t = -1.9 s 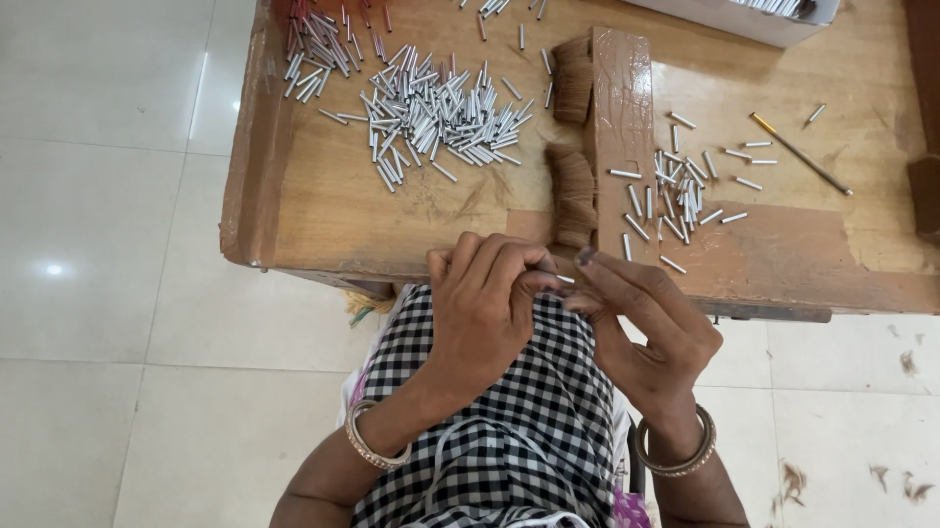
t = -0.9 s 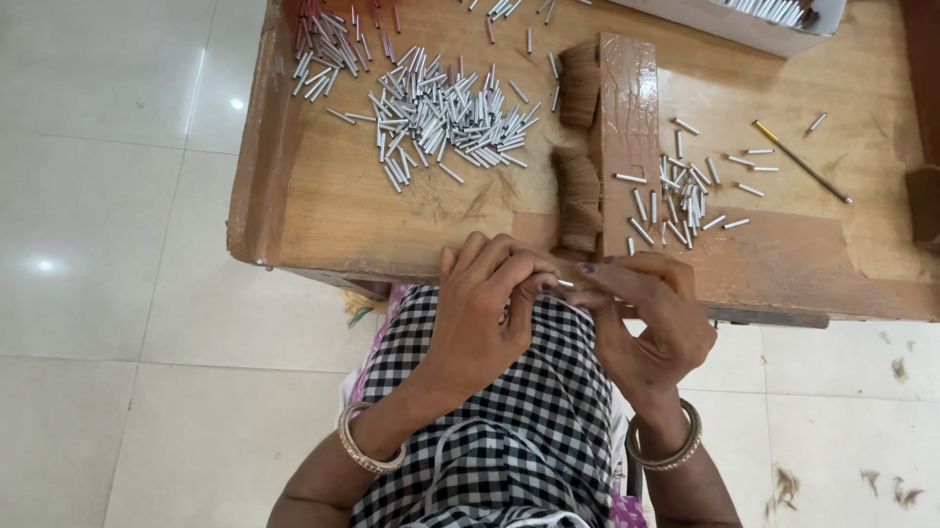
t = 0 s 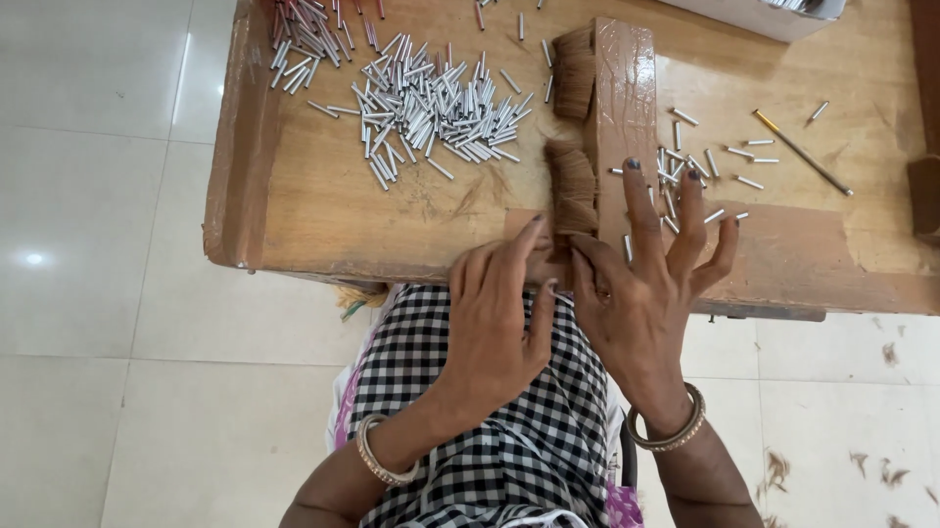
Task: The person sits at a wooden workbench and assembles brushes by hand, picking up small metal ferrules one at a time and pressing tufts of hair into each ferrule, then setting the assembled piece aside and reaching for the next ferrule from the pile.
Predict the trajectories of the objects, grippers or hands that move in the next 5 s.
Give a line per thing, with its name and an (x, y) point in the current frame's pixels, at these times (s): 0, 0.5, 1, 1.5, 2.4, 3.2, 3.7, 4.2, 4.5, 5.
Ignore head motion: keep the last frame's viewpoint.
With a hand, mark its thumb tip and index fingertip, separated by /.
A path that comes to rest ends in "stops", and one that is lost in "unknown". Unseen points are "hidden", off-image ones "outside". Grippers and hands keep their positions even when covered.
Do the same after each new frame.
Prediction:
tuft of brown hair: hidden (582, 256) (575, 269) (566, 285) (576, 295) (567, 288) hidden hidden hidden hidden
left hand: (547, 287)/(533, 226) (568, 259)/(569, 237) (584, 286)/(582, 273) (558, 302)/(557, 292) (549, 290)/(547, 283) (535, 275)/(529, 265) (537, 284)/(536, 284) (561, 274)/(545, 208) (561, 256)/(551, 186) (569, 243)/(571, 221)
right hand: (573, 258)/(577, 243) (594, 263)/(601, 256) (597, 292)/(625, 260) (590, 288)/(581, 279) (589, 285)/(592, 286) (580, 284)/(572, 264) (593, 285)/(579, 288) (637, 248)/(648, 231) (583, 236)/(587, 224) (606, 262)/(611, 250)

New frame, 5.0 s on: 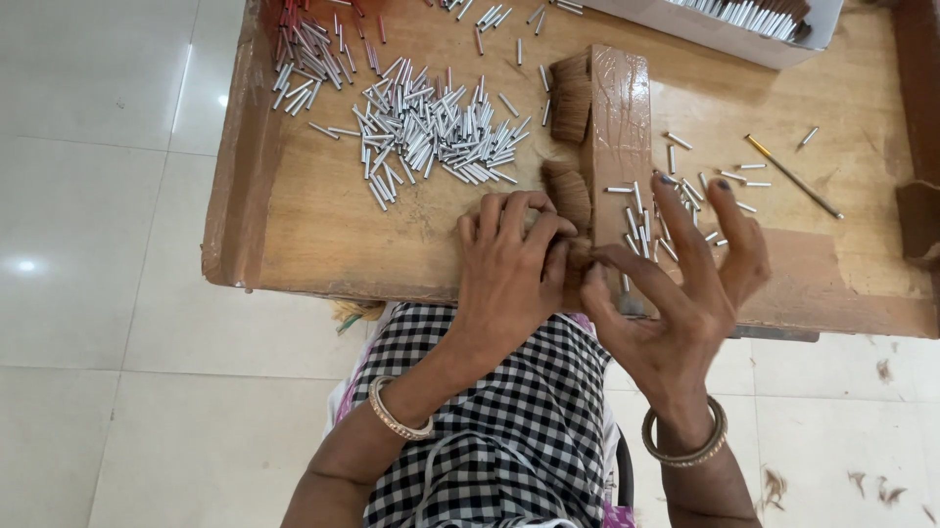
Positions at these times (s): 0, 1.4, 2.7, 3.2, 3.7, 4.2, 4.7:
tuft of brown hair: (580, 255) (443, 276) (443, 276) (473, 290) (491, 306) (496, 314) (504, 314)
left hand: (561, 252)/(562, 230) (433, 302)/(405, 249) (461, 353)/(421, 273) (460, 287)/(457, 265) (482, 306)/(494, 301) (404, 229)/(410, 219) (366, 186)/(371, 175)
right hand: (596, 270)/(601, 259) (504, 303)/(512, 243) (490, 300)/(499, 231) (511, 271)/(497, 270) (547, 292)/(526, 289) (540, 292)/(522, 293) (544, 306)/(526, 293)

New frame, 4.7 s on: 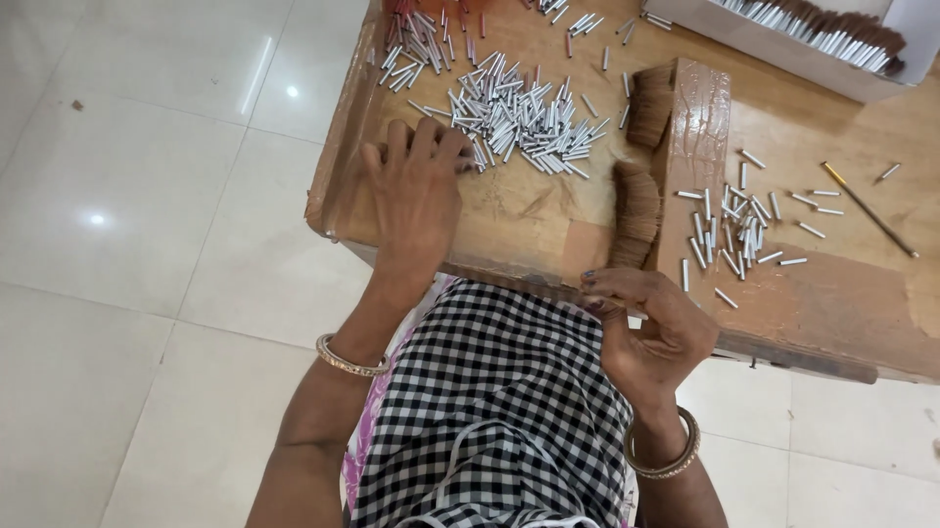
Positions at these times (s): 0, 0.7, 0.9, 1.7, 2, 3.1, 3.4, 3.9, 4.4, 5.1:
small silver metal ferrule: hidden (613, 294) (607, 287) (596, 283) (589, 277) (604, 301) (609, 307) (630, 291) hidden hidden
tuft of brown hair: (585, 295) (630, 296) hidden hidden hidden hidden hidden hidden hidden hidden
left hand: (458, 163)/(466, 153) (599, 281)/(593, 280) (585, 271)/(587, 263) (579, 278)/(580, 268) (568, 278)/(576, 270) (572, 292)/(588, 298) (580, 295)/(591, 303) (592, 287)/(606, 259) (617, 268)/(623, 221) (654, 282)/(648, 268)
right hand: (614, 299)/(601, 282) (651, 290)/(644, 292) (646, 288)/(638, 282) (617, 283)/(619, 263) (620, 303)/(616, 284) (633, 298)/(627, 293) (635, 312)/(630, 303) (678, 294)/(669, 286) (634, 260)/(640, 249) (677, 291)/(688, 281)

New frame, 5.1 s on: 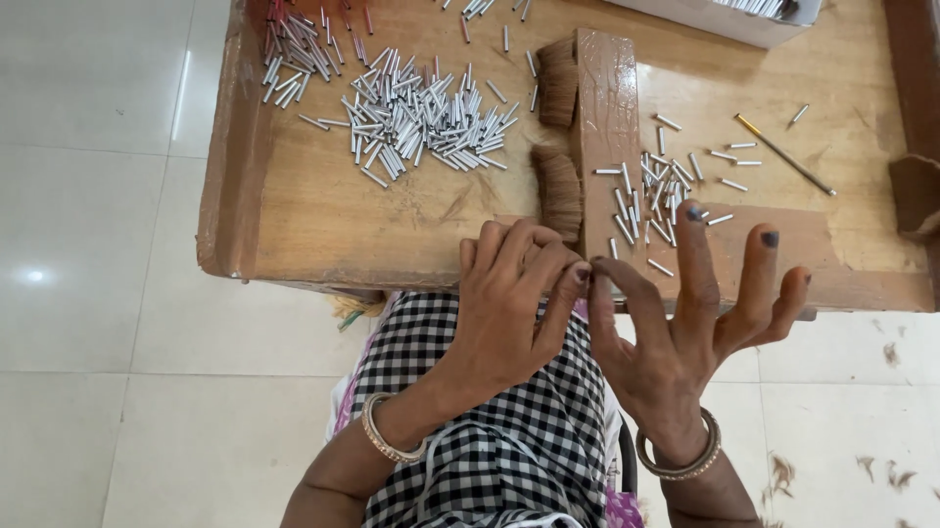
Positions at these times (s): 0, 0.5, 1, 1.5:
small silver metal ferrule: (373, 177) (373, 177) (439, 234) (514, 298)
tuft of brown hair: (589, 265) (575, 293) (533, 283) (543, 293)
left hand: (578, 275)/(572, 259) (561, 301)/(563, 292) (375, 195)/(374, 183) (509, 289)/(505, 281)
right hand: (607, 277)/(614, 266) (609, 277)/(594, 279) (566, 277)/(548, 272) (557, 284)/(555, 281)

